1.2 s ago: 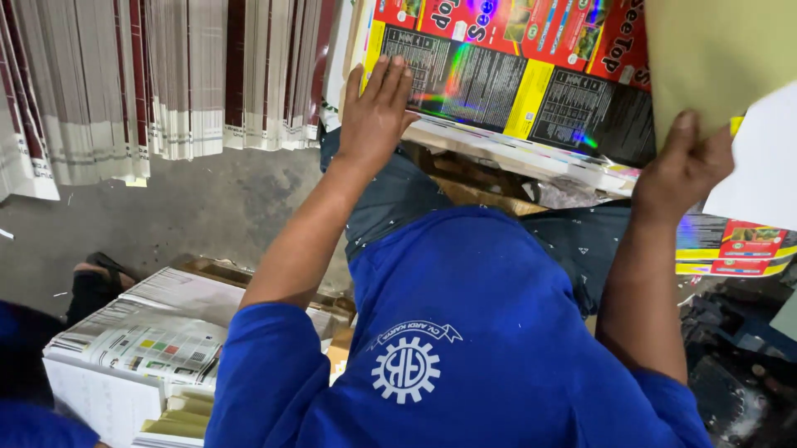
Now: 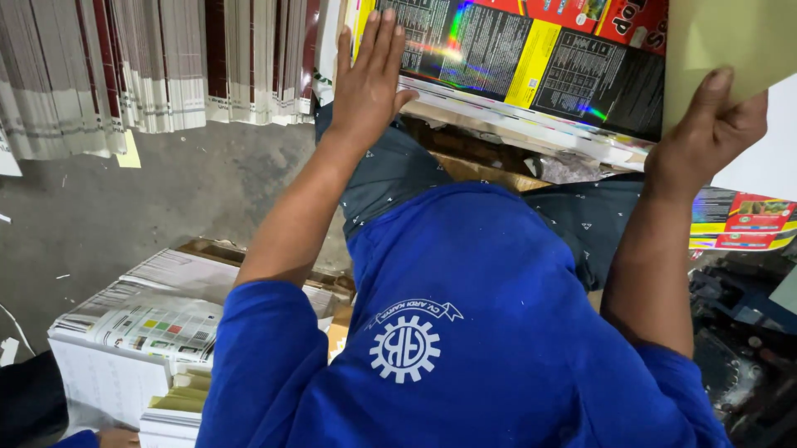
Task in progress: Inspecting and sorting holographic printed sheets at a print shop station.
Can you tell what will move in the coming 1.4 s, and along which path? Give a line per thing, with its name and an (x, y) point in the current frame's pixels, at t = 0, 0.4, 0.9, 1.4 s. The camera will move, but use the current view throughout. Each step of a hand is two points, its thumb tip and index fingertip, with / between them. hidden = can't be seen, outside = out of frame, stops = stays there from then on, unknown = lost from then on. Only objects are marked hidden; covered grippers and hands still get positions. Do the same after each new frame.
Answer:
left hand: (413, 96)/(399, 30) (413, 82)/(403, 51) (422, 46)/(433, 22) (410, 93)/(399, 24)
right hand: (724, 70)/(717, 55) (666, 81)/(663, 71) (582, 112)/(569, 73) (721, 73)/(721, 58)

